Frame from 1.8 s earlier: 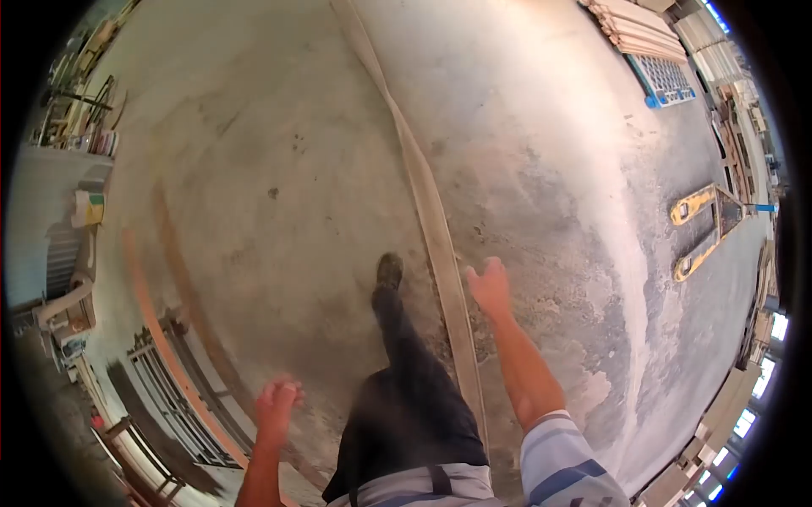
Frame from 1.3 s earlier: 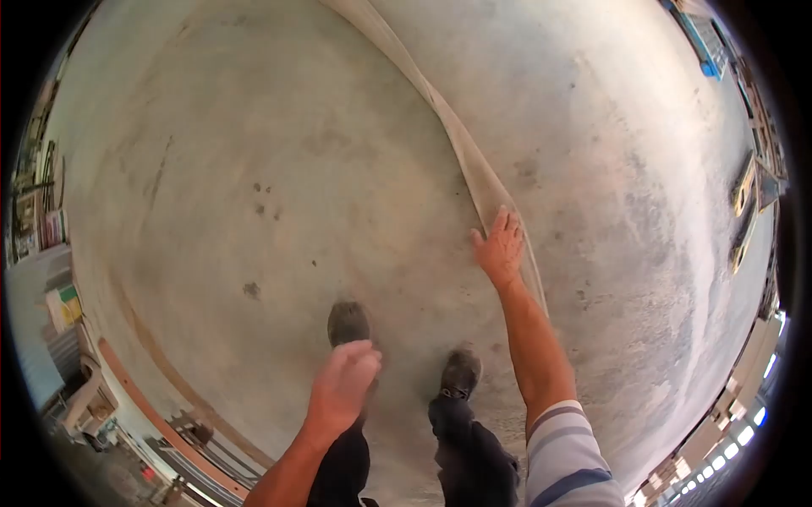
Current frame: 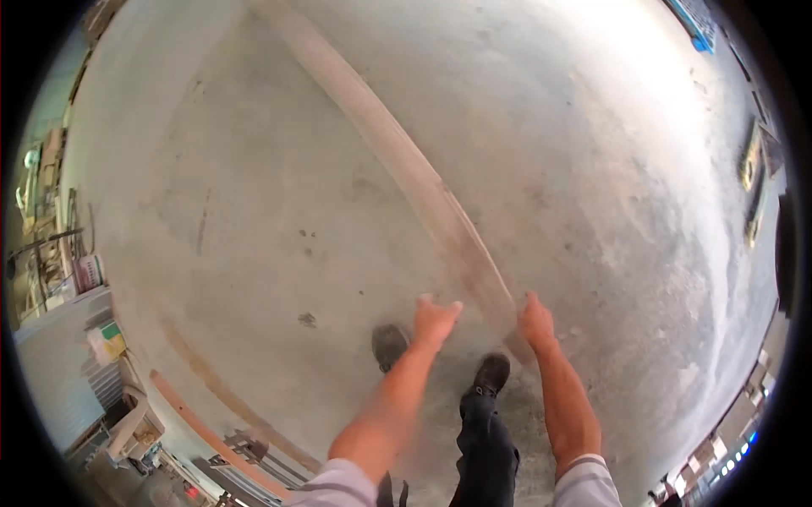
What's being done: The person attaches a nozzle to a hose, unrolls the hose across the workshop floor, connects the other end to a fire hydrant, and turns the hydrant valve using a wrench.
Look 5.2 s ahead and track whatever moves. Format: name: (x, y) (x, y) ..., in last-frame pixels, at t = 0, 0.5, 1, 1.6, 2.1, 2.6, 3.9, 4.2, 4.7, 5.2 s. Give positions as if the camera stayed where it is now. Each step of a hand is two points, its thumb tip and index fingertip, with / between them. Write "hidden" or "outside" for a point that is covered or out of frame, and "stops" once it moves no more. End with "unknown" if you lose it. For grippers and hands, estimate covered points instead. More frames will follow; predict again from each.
flat canvas fire hose: (438, 209) (388, 110) outside stops
left hand: (457, 301)/(433, 296) (168, 384)/(177, 386) (46, 237)/(55, 241) unknown
right hand: (525, 309)/(527, 305) (533, 464)/(537, 462) (196, 80)/(240, 74) (130, 11)/(135, 13) unknown

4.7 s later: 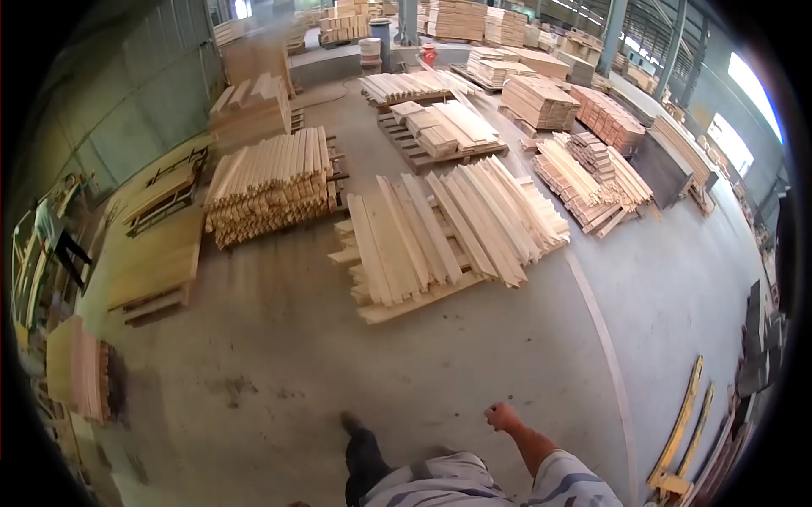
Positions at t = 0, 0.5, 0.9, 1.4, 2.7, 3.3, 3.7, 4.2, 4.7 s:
left hand: (294, 494)/(295, 495) (225, 315)/(224, 317) (234, 253)/(233, 256) (268, 183)/(267, 188) (304, 57)/(302, 58) (332, 110)/(331, 111) (319, 83)/(318, 84) (315, 69)/(315, 71) (315, 63)/(314, 65)
right hand: (479, 411)/(479, 416) (412, 380)/(413, 387) (383, 292)/(381, 297) (373, 231)/(371, 238) (415, 129)/(418, 132) (419, 129)/(419, 131) (388, 94)/(388, 97) (371, 77)/(372, 80) (358, 75)/(357, 76)

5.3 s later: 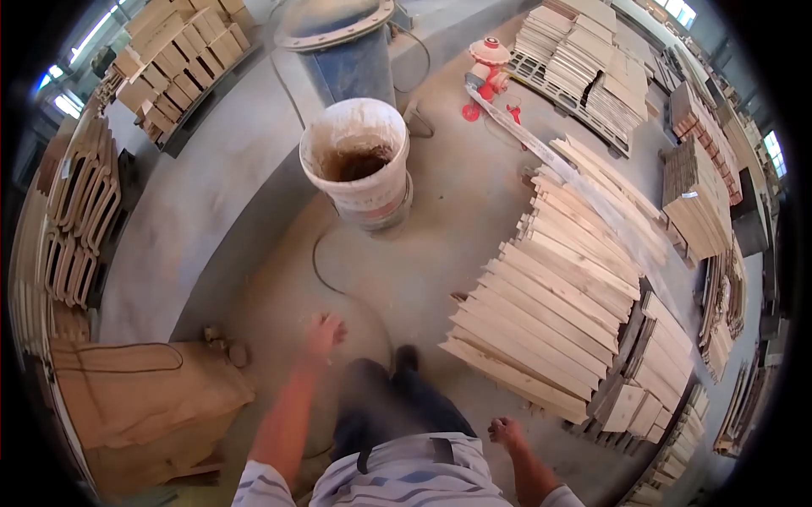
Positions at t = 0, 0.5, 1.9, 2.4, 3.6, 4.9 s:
flat canvas fire hose: (596, 203) (596, 203) (596, 203) (596, 203) (487, 99) (525, 131)
dirty white open bucket: (357, 158) (355, 154) (462, 133) (439, 145) stops
left hand: (337, 317)/(337, 319) (339, 186)/(343, 194) (445, 146)/(441, 149) (424, 164)/(419, 169) (478, 77)/(473, 79) (475, 108)/(469, 110)
right hand: (494, 422)/(489, 426) (492, 397)/(488, 403) (572, 335)/(572, 339) (554, 222)/(555, 231) (471, 74)/(471, 74) (495, 127)/(492, 125)

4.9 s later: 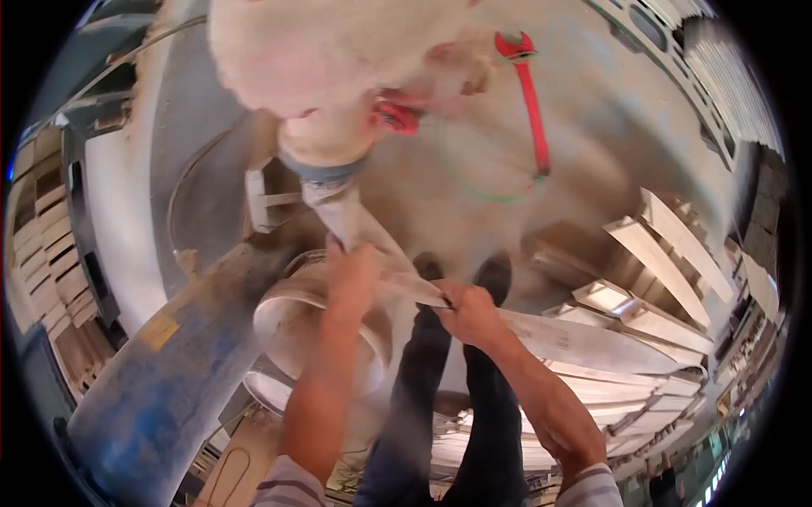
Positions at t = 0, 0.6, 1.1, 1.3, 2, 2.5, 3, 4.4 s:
flat canvas fire hose: (520, 332) (527, 212) (539, 337) stops
red hydrant wrench: (530, 104) (531, 95) (567, 111) (648, 126) hidden hidden hidden hidden
left hand: (369, 240)/(359, 229) (388, 236)/(370, 224) (390, 319)/(369, 292) (397, 384)/(377, 351) (48, 181)/(97, 142) unknown
right hand: (437, 307)/(432, 285) (537, 151)/(548, 147) (572, 171)/(572, 176) (655, 207)/(657, 202) unknown

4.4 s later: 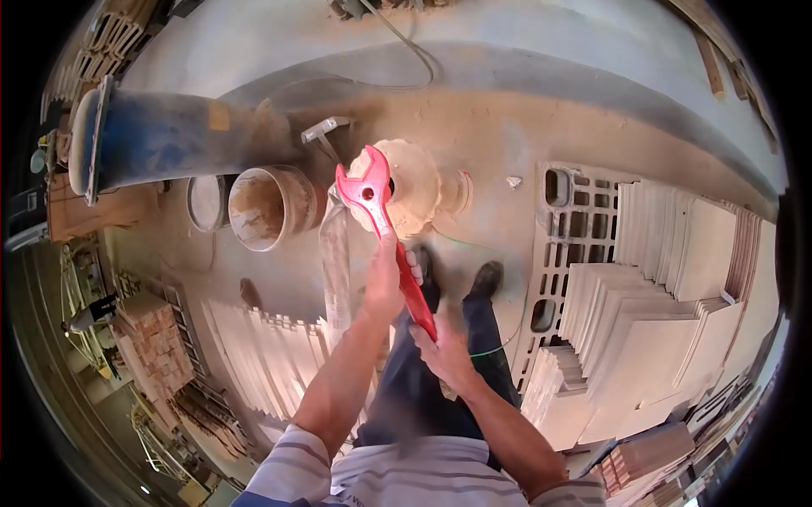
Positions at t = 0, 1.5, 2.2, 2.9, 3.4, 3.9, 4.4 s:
red hydrant wrench: (387, 234) (390, 211) (401, 214) stops
left hand: (384, 230)/(401, 248) (396, 211)/(414, 228) (404, 217)/(416, 242) (408, 219)/(419, 246) (409, 217)/(423, 244) (409, 213)/(426, 241) (409, 208)/(429, 234)
right hand: (414, 328)/(425, 328) (430, 297)/(446, 314) (424, 317)/(433, 313) (449, 314)/(456, 311) (455, 313)/(462, 308) (460, 309)/(467, 305) (460, 297)/(462, 293)

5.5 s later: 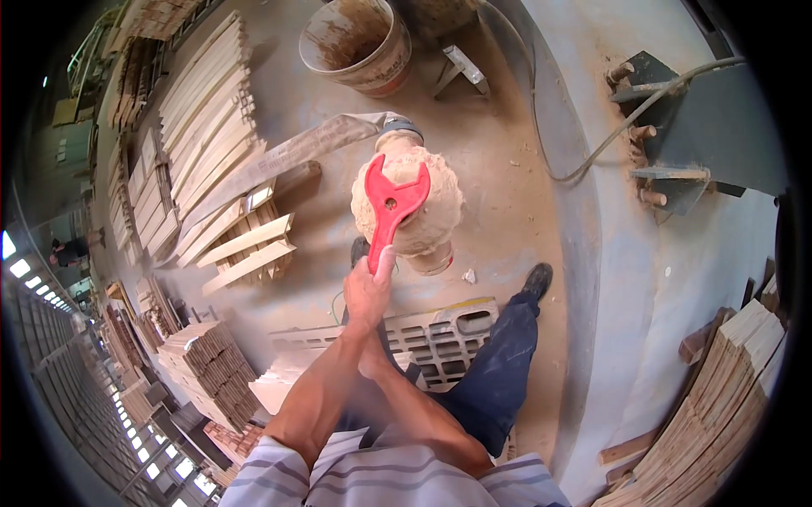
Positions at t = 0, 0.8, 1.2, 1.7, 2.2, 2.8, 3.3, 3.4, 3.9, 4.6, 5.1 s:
right hand: (340, 333)/(341, 332) (346, 337)/(348, 335) (351, 336)/(360, 342) (354, 335)/(363, 344) (360, 334)/(372, 344) (354, 335)/(359, 343) (359, 336)/(366, 342) (357, 337)/(363, 344) (361, 333)/(363, 337) stops

